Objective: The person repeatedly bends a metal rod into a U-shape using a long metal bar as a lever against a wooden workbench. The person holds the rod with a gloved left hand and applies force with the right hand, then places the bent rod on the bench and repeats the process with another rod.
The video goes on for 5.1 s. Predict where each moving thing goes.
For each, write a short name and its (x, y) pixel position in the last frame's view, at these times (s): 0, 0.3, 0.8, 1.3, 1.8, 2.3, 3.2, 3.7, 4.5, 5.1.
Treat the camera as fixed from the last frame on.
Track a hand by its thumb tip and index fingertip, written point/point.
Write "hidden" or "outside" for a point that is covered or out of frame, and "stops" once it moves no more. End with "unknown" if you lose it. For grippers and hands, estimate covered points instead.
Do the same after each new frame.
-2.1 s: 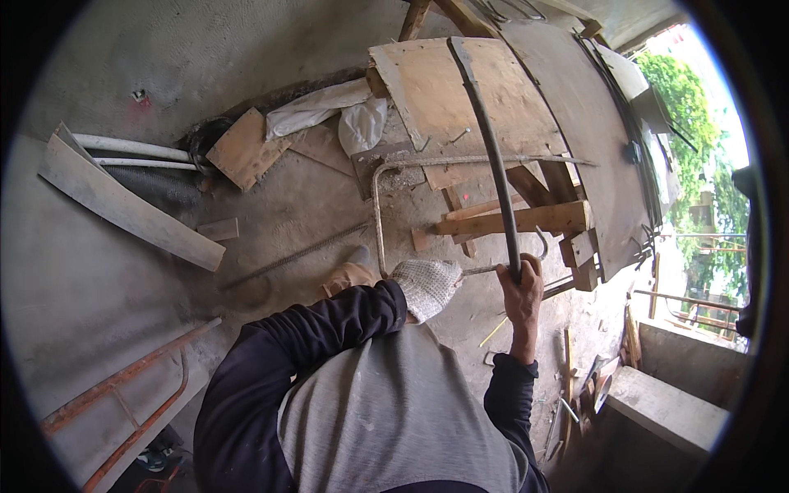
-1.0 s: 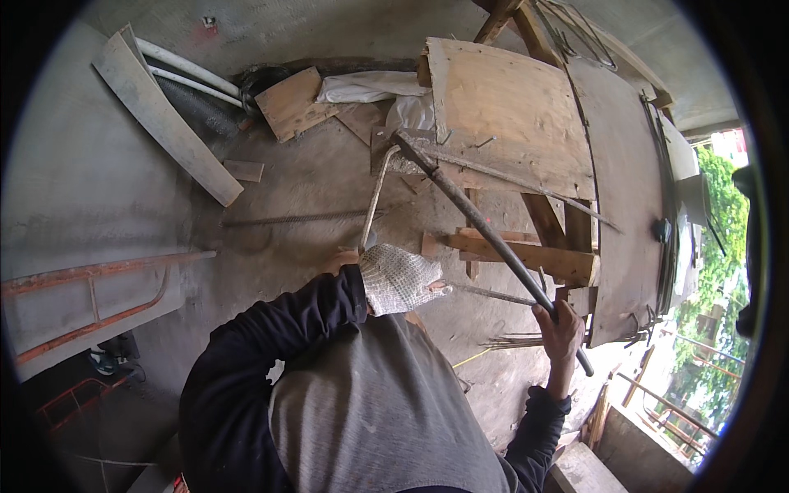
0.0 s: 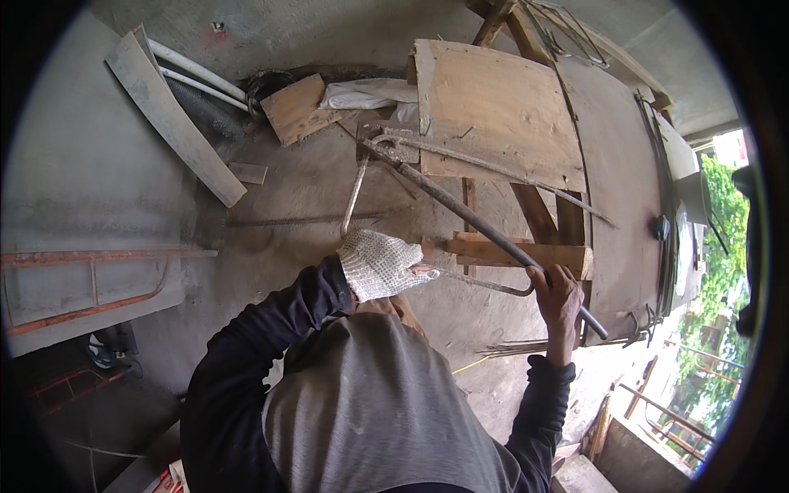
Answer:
ribbed steel rod with hooked end: (369, 150) (369, 148) (369, 148) (376, 147) (378, 144) (385, 144) (382, 146) (368, 153) stops
long dark metal bending bar: (488, 230) (489, 235) (486, 235) (490, 249) (488, 256) (493, 258) (452, 283) (475, 256) (480, 256) (479, 262)
left hand: (428, 274)/(402, 262) (428, 273)/(401, 260) (427, 273)/(400, 260) (485, 303)/(458, 280) (465, 302)/(443, 281) (460, 303)/(446, 283) (423, 321)/(407, 303) (461, 305)/(444, 296) (457, 310)/(439, 302) (456, 315)/(436, 304)
right hand: (531, 269)/(549, 282) (526, 273)/(544, 285) (524, 276)/(541, 287) (567, 312)/(563, 337) (556, 332)/(543, 353) (548, 346)/(544, 355) (512, 391)/(494, 402) (569, 327)/(560, 345) (572, 328)/(559, 349) (567, 344)/(555, 358)

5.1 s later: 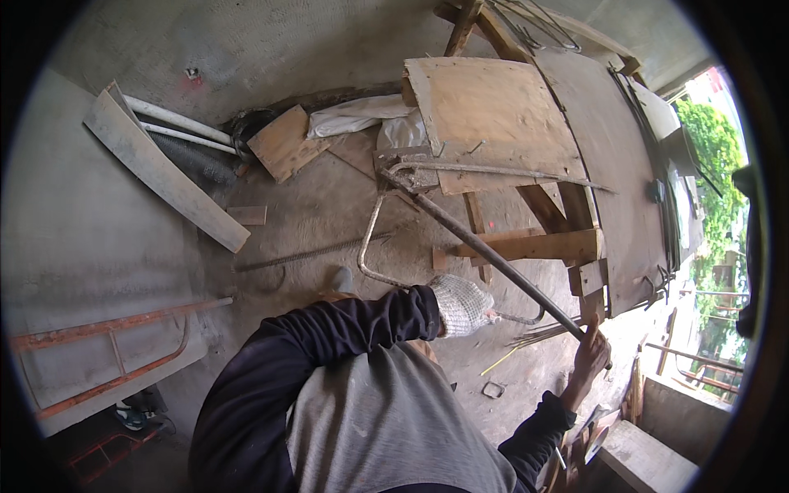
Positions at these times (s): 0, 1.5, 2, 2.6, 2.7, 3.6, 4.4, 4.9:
ribbed steel rod with hooked end: (383, 185) (393, 171) (378, 177) (394, 179) (395, 177) (408, 178) (386, 174) (379, 175)
long dark metal bending bar: (499, 263) (492, 285) (441, 325) (450, 323) (449, 326) (449, 345) (379, 334) (433, 324)
left hand: (495, 318)/(474, 311) (438, 342)/(430, 319) (386, 349)/(383, 324) (407, 375)/(401, 347) (407, 374)/(401, 345) (373, 371)/(381, 349) (315, 348)/(323, 324) (330, 359)/(331, 338)
right hand: (595, 320)/(586, 335) (527, 409)/(530, 409) (457, 442)/(443, 447) (466, 435)/(458, 441) (468, 435)/(455, 443) (414, 461)/(414, 462) (326, 423)/(321, 454) (417, 429)/(417, 459)

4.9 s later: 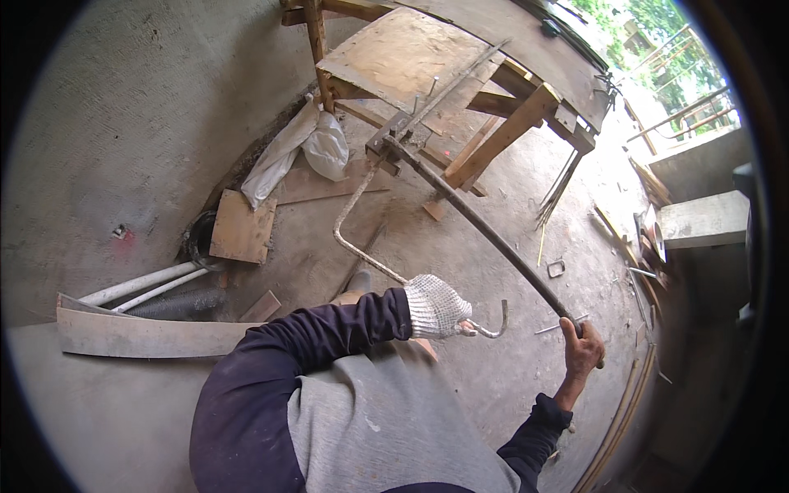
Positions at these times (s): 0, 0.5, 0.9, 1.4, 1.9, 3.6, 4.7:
ribbed steel rod with hooked end: (376, 165) (373, 160) (381, 154) (376, 158) (382, 155) (439, 103) (450, 101)
long dark metal bending bar: (499, 243) (478, 261) (477, 268) (471, 280) (459, 271) (564, 153) (558, 168)
left hand: (468, 330)/(450, 318) (446, 345)/(431, 329) (438, 348)/(422, 326) (413, 350)/(405, 329) (413, 349)/(405, 330) (492, 246)/(470, 219) (479, 252)/(460, 221)
right hand: (561, 321)/(578, 341) (529, 342)/(544, 364) (519, 350)/(535, 380) (497, 368)/(510, 402) (485, 336)/(499, 344) (540, 236)/(541, 248) (528, 248)/(530, 256)

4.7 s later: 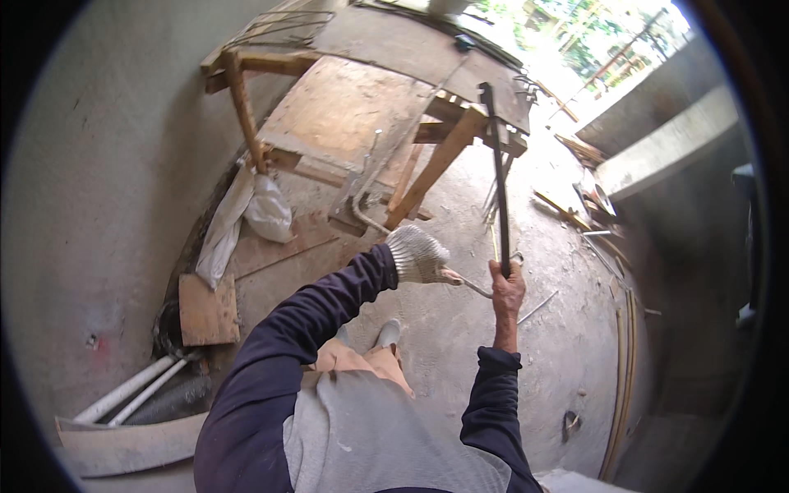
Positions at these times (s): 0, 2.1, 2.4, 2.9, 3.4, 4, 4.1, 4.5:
ribbed steel rod with hooked end: (392, 150) (378, 166) (374, 175) (376, 181) (373, 178) (378, 167) (379, 166) (378, 180)
long dark metal bending bar: (501, 182) (449, 191) (440, 163) (422, 141) (434, 156) (427, 153) (430, 153) (427, 140)
left hand: (453, 283)/(427, 261) (453, 263)/(466, 285) (449, 262)/(463, 281) (451, 259)/(466, 282) (445, 265)/(460, 282) (429, 284)/(460, 289) (430, 283)/(461, 289) (433, 274)/(463, 287)
right hand: (492, 262)/(495, 268) (476, 202)/(483, 196) (456, 167)/(455, 156) (430, 144)/(426, 134) (449, 157)/(447, 145) (492, 119)/(481, 107) (493, 119)/(483, 106) (504, 112)/(505, 107)

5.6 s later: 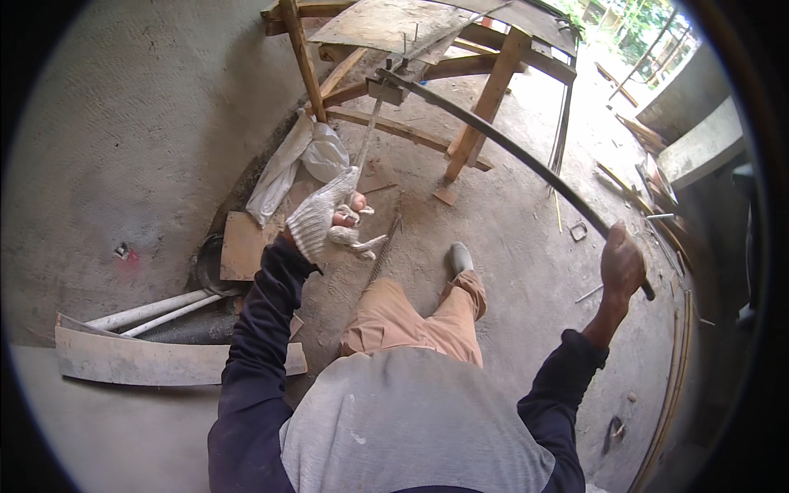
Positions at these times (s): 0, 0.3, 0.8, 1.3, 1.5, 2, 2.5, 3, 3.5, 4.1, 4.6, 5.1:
ribbed steel rod with hooked end: (402, 62) (398, 59) (401, 63) (398, 67) (401, 61) (396, 56) (397, 53) (382, 59) (374, 61) (393, 75) (393, 77) (418, 58)
long dark metal bending bar: (530, 160) (527, 157) (524, 143) (511, 167) (520, 152) (524, 164) (529, 169) (530, 180) (488, 217) (496, 186) (489, 188) (470, 206)
left hand: (348, 176)/(362, 203) (354, 201)/(374, 215) (353, 218)/(372, 224) (349, 219)/(369, 229) (351, 210)/(374, 229) (364, 200)/(379, 225) (360, 190)/(369, 217) (342, 177)/(343, 206) (294, 152)/(282, 176) (315, 186)/(306, 213) (302, 184)/(309, 216) (346, 146)/(337, 167)
right hand: (623, 217)/(619, 235) (621, 198)/(622, 227) (602, 174)/(626, 188) (591, 205)/(618, 221) (603, 180)/(624, 202) (601, 203)/(617, 230) (596, 212)/(613, 244) (591, 242)/(605, 281) (521, 318)/(535, 362) (535, 245)/(547, 257) (538, 239)/(552, 243) (485, 237)/(499, 248)

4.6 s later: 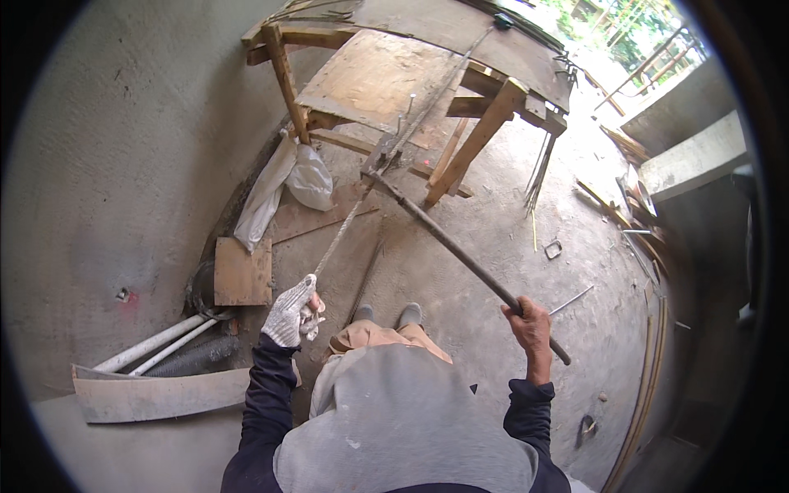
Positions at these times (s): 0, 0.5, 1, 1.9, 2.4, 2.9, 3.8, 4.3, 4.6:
ribbed steel rod with hooked end: (386, 164) (410, 130) (417, 84) (595, 127) (595, 131) (566, 141) hidden hidden hidden
long dark metal bending bar: (467, 260) (449, 281) (479, 312) (514, 334) (517, 311) (529, 286) (529, 281) hidden hidden
left hand: (306, 280)/(314, 306) (340, 235)/(331, 246) (335, 218)/(336, 236) (552, 123)/(531, 117) (585, 111)/(581, 107) (552, 113)/(547, 106) (566, 94)/(565, 86) (604, 122)/(593, 116) (608, 174)/(589, 173)
right hand: (505, 309)/(517, 312) (459, 310)/(470, 317) (465, 347)/(466, 355) (502, 352)/(500, 361) (506, 320)/(502, 332) (524, 292)/(520, 306) (526, 292)/(523, 302) (546, 278)/(545, 284) (562, 261)/(562, 265)

